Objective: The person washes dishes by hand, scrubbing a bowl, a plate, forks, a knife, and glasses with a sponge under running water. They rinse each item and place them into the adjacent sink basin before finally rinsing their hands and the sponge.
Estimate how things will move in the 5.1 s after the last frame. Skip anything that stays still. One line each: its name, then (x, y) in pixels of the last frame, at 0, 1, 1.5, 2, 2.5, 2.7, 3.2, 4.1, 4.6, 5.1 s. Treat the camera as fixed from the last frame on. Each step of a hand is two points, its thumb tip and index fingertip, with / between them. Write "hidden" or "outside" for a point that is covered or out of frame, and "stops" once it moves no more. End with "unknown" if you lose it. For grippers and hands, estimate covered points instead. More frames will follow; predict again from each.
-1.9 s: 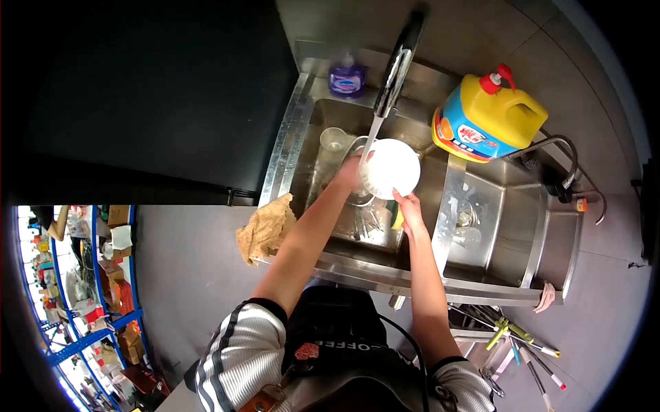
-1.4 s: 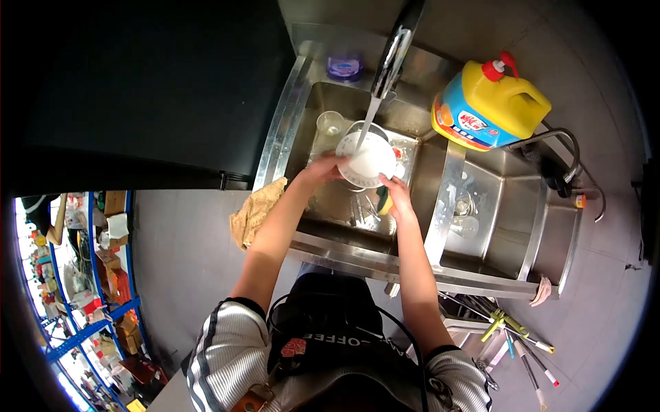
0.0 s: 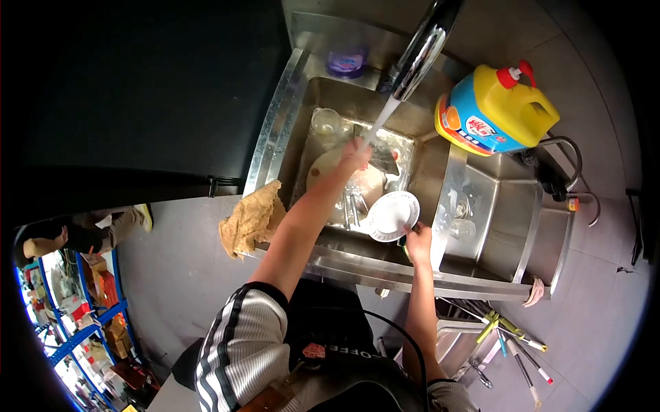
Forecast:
small white bowl: (393, 216) (400, 216) (406, 221) (418, 216) (430, 215) (431, 218) (430, 215) (397, 194) (410, 207) (478, 236)
green and yellow sponge: (404, 243) (411, 249) (416, 254) (426, 252) (435, 254) (436, 258) (433, 259) (403, 243) (423, 246) (485, 272)
square metal dish: (375, 154) (384, 167) (389, 163) (386, 163) (400, 160) (399, 172) (373, 161) (385, 203) (423, 222) (500, 250)
left hand: (366, 151)/(365, 154) (359, 149)/(357, 145) (357, 160)/(356, 156) (359, 149)/(355, 143) (366, 157)/(378, 147) (356, 171)/(375, 163) (340, 149)/(341, 150) (344, 189)/(344, 179) (392, 218)/(381, 195) (467, 237)/(465, 226)
right hand: (406, 227)/(407, 223) (413, 229)/(412, 228) (418, 235)/(416, 233) (431, 233)/(429, 231) (443, 234)/(440, 232) (444, 237)/(442, 236) (443, 237)/(442, 233) (406, 218)/(404, 213) (422, 232)/(424, 224) (486, 260)/(487, 253)

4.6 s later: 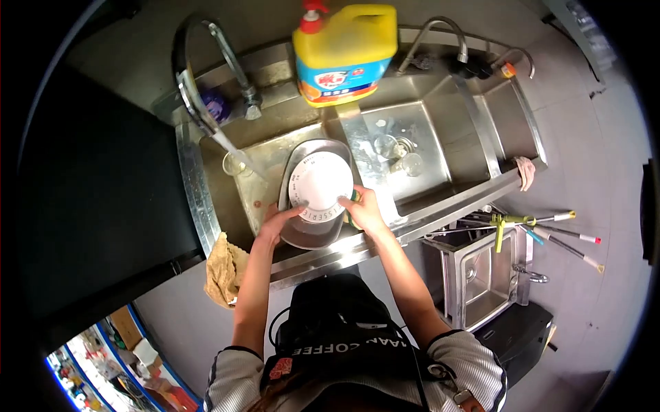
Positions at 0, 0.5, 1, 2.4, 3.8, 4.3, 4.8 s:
small white bowl: (321, 185) (403, 166) (434, 124) (405, 122) stops
green and yellow sponge: (354, 209) (434, 192) (446, 150) (410, 124) stops
square metal dish: (316, 196) (404, 169) (432, 124) (403, 121) stops
bunch of forks and knife: (307, 211) (307, 211) (307, 211) (307, 211) (274, 173) (269, 167) (261, 185)
left hand: (304, 206)/(293, 192) (384, 176)/(380, 167) (331, 179)/(332, 177) (297, 229)/(298, 228) (277, 163)/(280, 166) (275, 176)/(277, 179) (269, 183)/(271, 188)
right hand: (340, 199)/(340, 191) (424, 181)/(422, 174) (443, 135)/(444, 137) (432, 109)/(434, 107) (313, 183)/(310, 184) (295, 171)/(297, 168) (253, 151)/(253, 135)

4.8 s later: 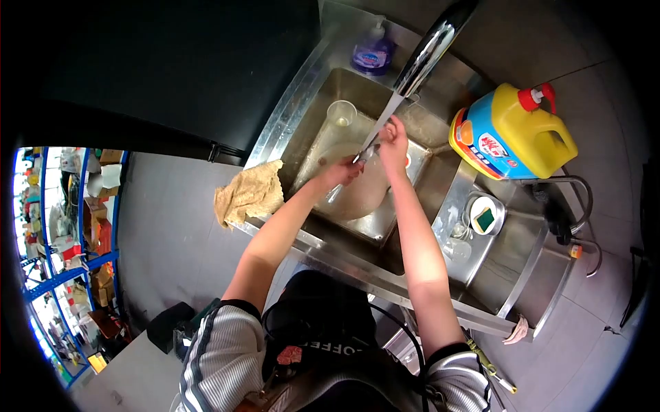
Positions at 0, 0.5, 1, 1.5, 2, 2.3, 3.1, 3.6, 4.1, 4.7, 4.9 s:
bunch of forks and knife: (358, 161) (352, 175) (376, 159) (316, 173) (297, 191) (279, 194) (289, 201) (281, 194) (277, 192) (367, 156) (378, 148)
large cream plate: (351, 182) (351, 182) (351, 182) (352, 181) (346, 175) (364, 182) (371, 167) (349, 135) (355, 157) (393, 177) (393, 177)
left hand: (363, 165)/(360, 170) (360, 160)/(362, 163) (388, 147)/(386, 152) (327, 169)/(326, 173) (305, 187)/(305, 189) (288, 186)/(288, 192) (298, 192)/(297, 199) (288, 189)/(289, 193) (285, 191)/(287, 195) (373, 144)/(371, 151) (386, 143)/(382, 149)
right hand: (379, 128)/(391, 115) (359, 112)/(355, 126) (387, 194)/(384, 196) (370, 197)/(371, 198) (368, 189)/(368, 184) (383, 205)/(385, 203) (395, 193)/(397, 188) (368, 171)/(366, 163) (385, 186)/(383, 177) (404, 205)/(406, 198) (402, 205)/(405, 198)

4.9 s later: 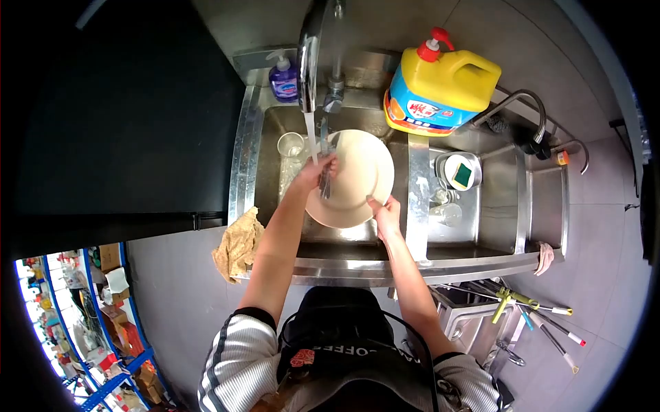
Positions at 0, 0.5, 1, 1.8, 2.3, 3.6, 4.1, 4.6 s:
green and yellow sponge: (462, 175) (462, 175) (462, 175) hidden hidden (464, 166) (468, 163) (469, 179)
bunch of forks and knife: (327, 160) (313, 181) (326, 197) (517, 215) (533, 215) (526, 210) (504, 182) (486, 170)
large cream plate: (349, 178) (367, 186) (438, 207) (511, 223) (518, 217) (521, 211) (499, 187) (486, 179)
left hand: (333, 153)/(333, 159) (321, 177)/(319, 182) (331, 198)/(330, 200) (503, 220)/(503, 211) (514, 222)/(516, 213) (474, 157)/(469, 167) (479, 154)/(466, 162) (473, 167)/(470, 178)
right hand: (370, 198)/(370, 191) (380, 199)/(382, 191) (456, 233)/(457, 220) (504, 254)/(507, 248) (512, 249)/(514, 243) (513, 242)/(516, 237) (494, 213)/(498, 209) (482, 202)/(485, 198)

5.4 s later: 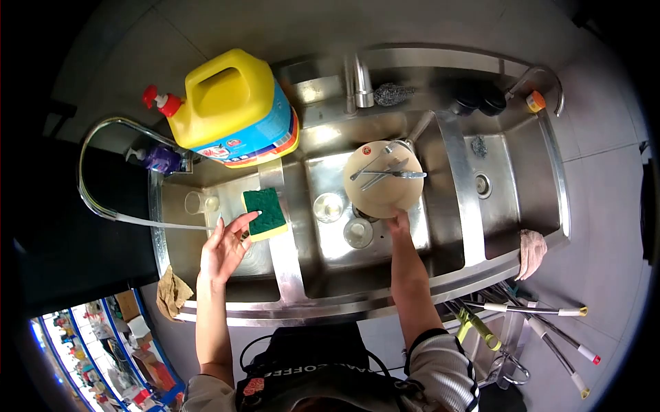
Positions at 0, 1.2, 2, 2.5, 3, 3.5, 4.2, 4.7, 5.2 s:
green and yellow sponge: (265, 212) (235, 246) (250, 252) (224, 242) (268, 204) (266, 190) (270, 195) stops
clear drinking glass: (200, 203) (200, 203) (204, 222) (183, 231) (185, 236) (187, 239) (164, 226) (178, 230) (225, 250)
left hand: (219, 217)/(254, 215) (199, 257)/(210, 253) (198, 226)/(201, 219) (179, 242)/(182, 232) (190, 232)/(180, 211) (185, 233)/(183, 219) (179, 238)/(160, 225) (171, 261)/(166, 252) (166, 269)/(165, 263)
right hand: (392, 205)/(396, 198) (224, 241)/(224, 238) (235, 253)/(227, 234) (202, 232)/(203, 226) (245, 197)/(258, 190) (242, 203)/(239, 185) (165, 246)/(164, 218) (180, 239)/(178, 215) (211, 251)/(223, 230)

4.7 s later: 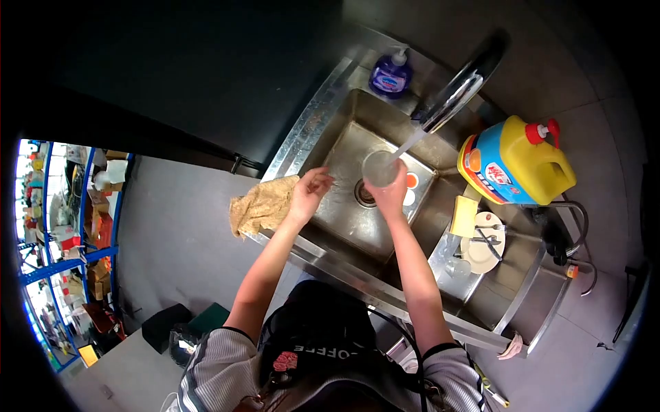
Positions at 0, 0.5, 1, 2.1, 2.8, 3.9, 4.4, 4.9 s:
clear drinking glass: (381, 171) (386, 218) (366, 185) (379, 223) (494, 301) (475, 293) stops
clear drinking glass: (457, 268) (457, 268) (457, 268) (457, 268) (457, 268) (458, 268) (444, 242) (361, 176)
left hand: (327, 186)/(328, 170) (309, 186)/(313, 180) (321, 193)/(326, 188) (360, 200)/(364, 200) (413, 239)/(414, 240) (392, 240)/(395, 240) (437, 267)/(442, 229) (356, 200)/(343, 172)
right hand: (368, 177)/(393, 159) (371, 207)/(388, 195) (356, 178)/(373, 163) (394, 200)/(386, 206) (494, 297)/(503, 307) (452, 271)/(475, 265) (447, 264)/(475, 230) (387, 127)/(384, 137)

